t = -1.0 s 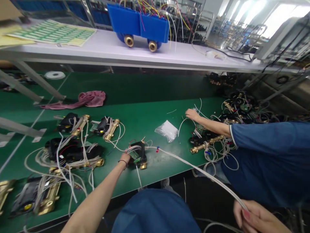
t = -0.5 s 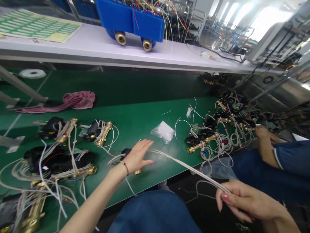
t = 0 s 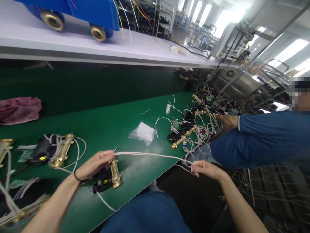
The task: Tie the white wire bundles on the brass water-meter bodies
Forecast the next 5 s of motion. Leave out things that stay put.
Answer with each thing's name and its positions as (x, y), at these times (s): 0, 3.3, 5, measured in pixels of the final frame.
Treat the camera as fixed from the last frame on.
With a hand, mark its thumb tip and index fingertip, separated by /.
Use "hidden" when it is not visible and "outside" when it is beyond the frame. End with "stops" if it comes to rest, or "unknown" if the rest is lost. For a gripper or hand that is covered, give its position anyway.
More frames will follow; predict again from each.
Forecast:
brass water meter with black housing and white wires: (107, 176) (125, 162) (123, 163)
left hand: (116, 154)/(109, 162) (138, 168)/(134, 172) (134, 167)/(133, 170)
right hand: (194, 167)/(193, 172) (205, 147)/(204, 143) unknown

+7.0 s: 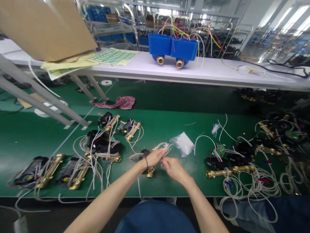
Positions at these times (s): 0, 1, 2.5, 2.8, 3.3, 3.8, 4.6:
brass water meter with black housing and white wires: (149, 161) (149, 157) (141, 159) (140, 160) (138, 161) (137, 161) (135, 162)
left hand: (167, 152)/(166, 159) (164, 157)/(162, 163) (158, 152)/(160, 154) (159, 155)/(159, 157) (159, 163)/(162, 158) (157, 160)/(153, 147) (159, 165)/(158, 163)
right hand: (163, 162)/(162, 169) (170, 166)/(168, 156) (179, 177)/(180, 183) (164, 163)/(164, 166) (161, 158)/(160, 159) (161, 159)/(159, 158) (157, 159)/(158, 162)

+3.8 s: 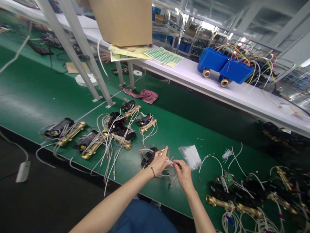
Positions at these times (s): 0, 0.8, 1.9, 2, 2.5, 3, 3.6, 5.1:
left hand: (171, 164)/(170, 149) (171, 169)/(170, 167) unknown
right hand: (175, 165)/(173, 163) (172, 163)/(171, 167) (172, 170)/(171, 173) (172, 167)/(172, 174) (173, 172)/(172, 172) (172, 171)/(171, 171) (172, 171)/(172, 173) (172, 168)/(169, 172)

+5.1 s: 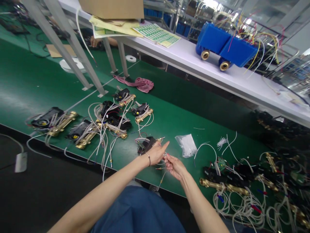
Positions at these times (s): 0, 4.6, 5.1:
left hand: (163, 156)/(170, 143) (127, 157)/(129, 158) (137, 108)/(137, 108)

